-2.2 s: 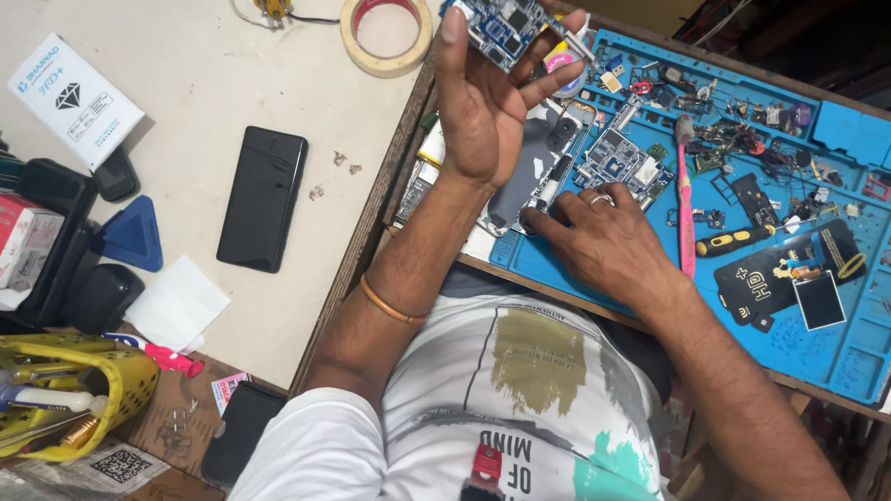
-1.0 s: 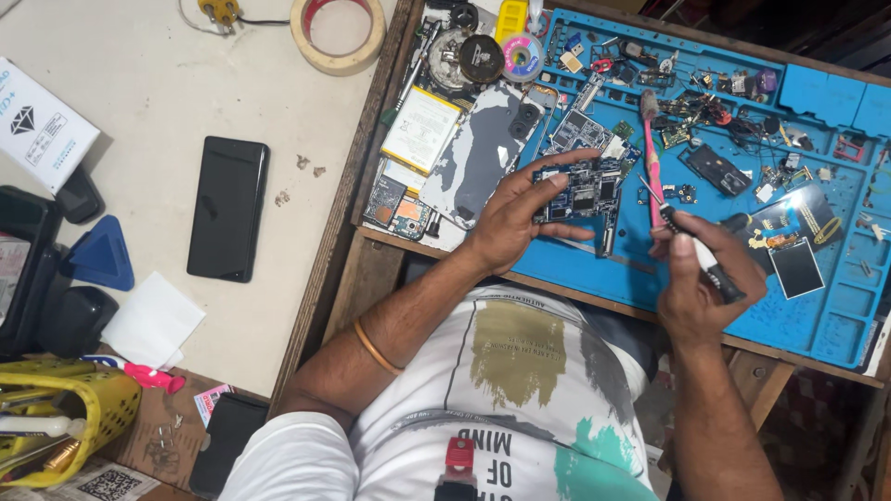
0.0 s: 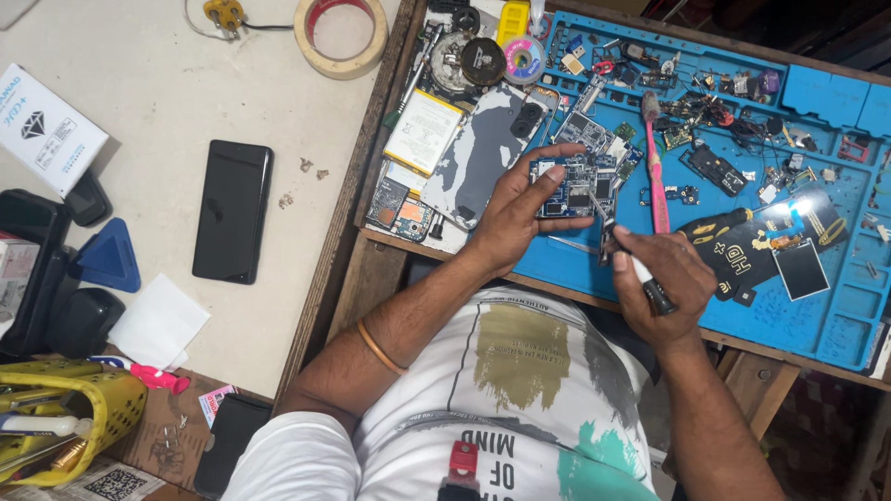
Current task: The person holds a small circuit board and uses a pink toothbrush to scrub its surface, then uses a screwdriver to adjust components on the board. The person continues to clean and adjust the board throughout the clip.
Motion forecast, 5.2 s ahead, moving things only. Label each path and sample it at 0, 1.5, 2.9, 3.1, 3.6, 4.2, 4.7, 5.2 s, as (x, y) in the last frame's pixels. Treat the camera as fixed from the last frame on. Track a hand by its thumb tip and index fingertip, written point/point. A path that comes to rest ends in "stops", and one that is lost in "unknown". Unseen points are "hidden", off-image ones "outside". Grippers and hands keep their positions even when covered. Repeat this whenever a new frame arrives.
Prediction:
small blue circuit board: (578, 188) (586, 178) (587, 186) (588, 184) (594, 192) (599, 191) (587, 178) (585, 173)
black and white screwdriver: (636, 266) (648, 266) (598, 265) (601, 266) (663, 261) (675, 258) (663, 264) (636, 274)
left hand: (556, 168)/(578, 151) (565, 184)/(582, 182) (569, 187)/(583, 178) (570, 187)/(584, 179) (577, 194)/(596, 180) (582, 199)/(599, 184) (565, 181)/(582, 170) (563, 177)/(580, 170)
right hand: (620, 251)/(621, 232) (634, 251)/(632, 232) (588, 260)/(590, 239) (597, 258)/(601, 241) (648, 244)/(644, 227) (665, 241)/(659, 226) (646, 245)/(645, 227) (620, 257)/(622, 239)

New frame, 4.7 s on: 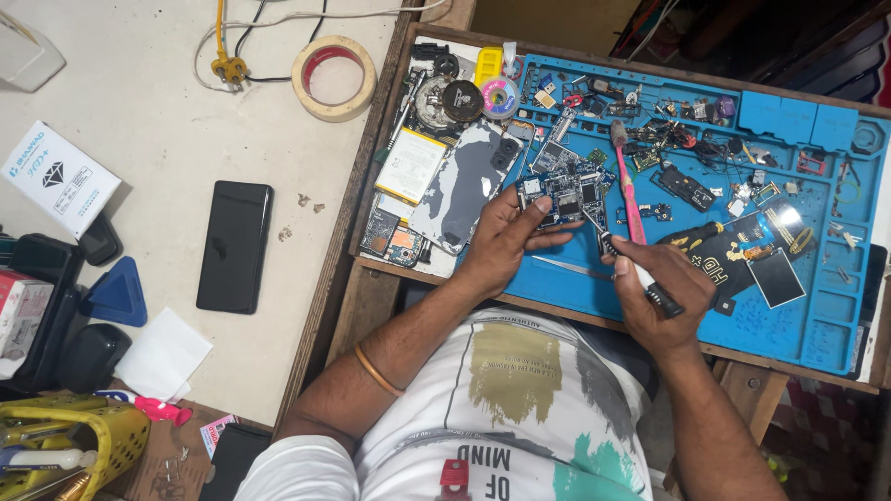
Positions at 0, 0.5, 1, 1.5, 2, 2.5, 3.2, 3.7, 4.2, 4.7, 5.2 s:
black and white screwdriver: (638, 271) (614, 281) (634, 274) (632, 275) (627, 268) (624, 266) (671, 243) (651, 248) (611, 271) (599, 280) (643, 259)
left hand: (544, 199)/(559, 189) (541, 196)/(558, 190) (543, 198)/(560, 190) (546, 201)/(558, 183) (558, 212)/(556, 166) (560, 211)/(564, 173) (567, 217)/(579, 184) (556, 205)/(561, 169) (544, 199)/(546, 162) stops
right hand: (620, 254)/(618, 237) (598, 267)/(598, 250) (618, 259)/(616, 240) (616, 257)/(614, 240) (610, 255)/(610, 237) (612, 256)/(611, 236) (665, 231)/(643, 225) (638, 241)/(630, 223) (597, 260)/(600, 245) (588, 266)/(589, 251) (627, 250)/(625, 231)

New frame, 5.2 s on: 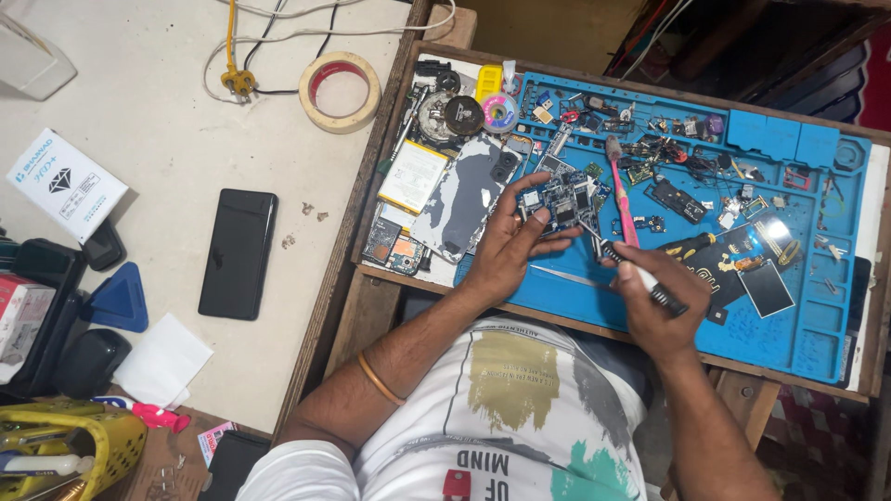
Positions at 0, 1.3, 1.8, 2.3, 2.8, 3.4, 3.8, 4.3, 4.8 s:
small blue circuit board: (558, 203) (558, 201) (559, 204) (559, 209) (554, 207) (567, 220) (565, 216) (563, 215) (553, 202)
black and white screwdriver: (639, 273) (613, 276) (643, 266) (624, 274) (617, 284) (636, 277) (643, 271) (654, 257) (624, 279)
left hand: (542, 211)/(545, 176) (537, 209)/(532, 169) (537, 209)/(540, 175) (543, 211)/(543, 179) (543, 212)/(541, 180) (561, 229)/(564, 196) (559, 228)/(561, 197) (557, 225)/(559, 195) (542, 214)/(537, 181)
right hand: (623, 264)/(621, 246) (597, 273)/(594, 251) (628, 262)/(622, 243) (607, 266)/(608, 245) (599, 274)/(599, 260) (619, 269)/(616, 249) (631, 259)/(625, 245) (647, 250)/(634, 236) (606, 269)/(604, 250)

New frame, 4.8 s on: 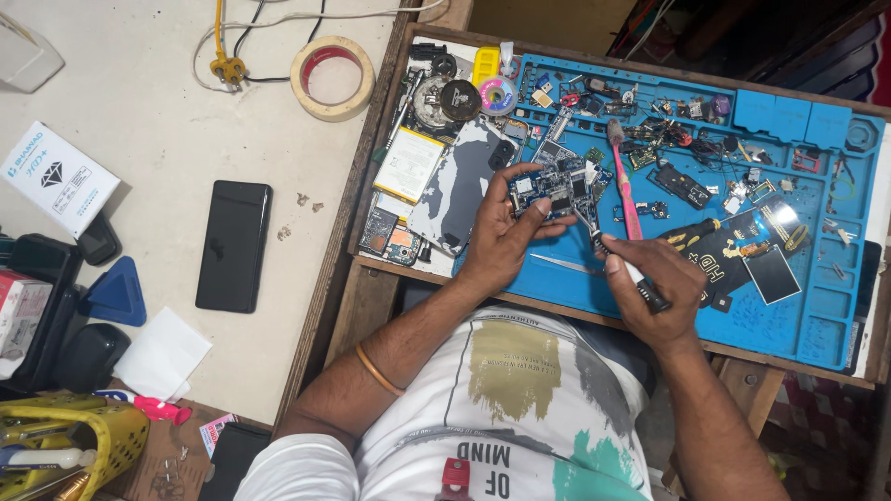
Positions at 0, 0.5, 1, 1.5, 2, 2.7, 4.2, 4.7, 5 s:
black and white screwdriver: (629, 269) (617, 276) (643, 261) (604, 268) (586, 271) (606, 282) (640, 258) (649, 261) (637, 260)
right hand: (610, 258)/(608, 239) (603, 265)/(599, 245) (629, 248)/(623, 233) (591, 260)/(593, 240) (576, 261)/(575, 241) (591, 266)/(591, 251) (623, 251)/(615, 235) (633, 251)/(628, 233) (620, 252)/(619, 230)

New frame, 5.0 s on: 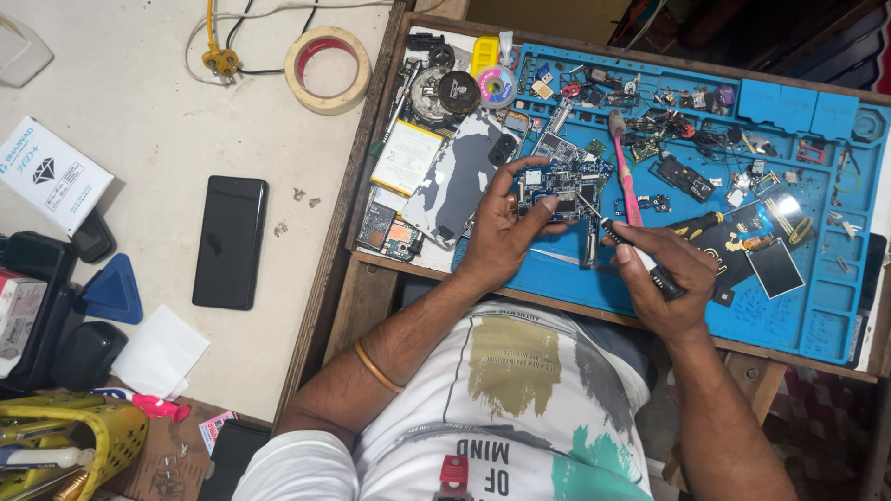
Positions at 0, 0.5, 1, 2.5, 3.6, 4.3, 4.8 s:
small blue circuit board: (562, 191) (548, 186) (567, 198) (577, 213) (563, 191) (561, 185) (562, 181)
black and white screwdriver: (638, 255) (614, 274) (630, 264) (676, 250) (656, 244) (624, 270) (640, 256)
left hand: (552, 200)/(547, 160) (544, 196)/(532, 159) (567, 219)/(560, 177) (574, 228)/(572, 202) (560, 210)/(555, 174) (551, 194)/(550, 165) (545, 195)/(550, 164)
right hand: (620, 247)/(619, 224) (599, 261)/(598, 242) (611, 255)/(616, 236) (667, 234)/(656, 231) (639, 235)/(635, 221) (604, 255)/(608, 243) (621, 242)/(623, 227)

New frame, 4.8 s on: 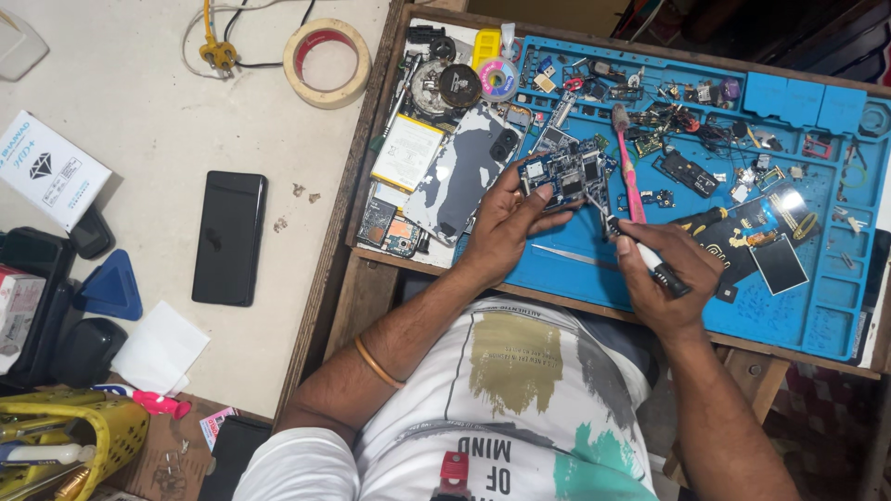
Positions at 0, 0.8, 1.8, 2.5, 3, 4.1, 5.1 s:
small blue circuit board: (565, 175) (572, 176) (572, 176) (571, 173) (568, 177) (585, 201) (567, 203)
black and white screwdriver: (643, 252) (596, 261) (587, 271) (593, 268) (612, 276) (648, 243) (668, 258)
left hand: (548, 190)/(553, 157) (556, 199)/(561, 150) (550, 192)/(554, 150) (552, 193)/(553, 150) (547, 190)/(548, 148) (552, 193)/(570, 165) (573, 215)/(581, 184)
right hand: (625, 238)/(627, 223) (580, 247)/(585, 230) (574, 254)/(579, 236) (577, 251)/(583, 237) (600, 255)/(602, 248) (622, 227)/(629, 210) (648, 236)/(641, 226)

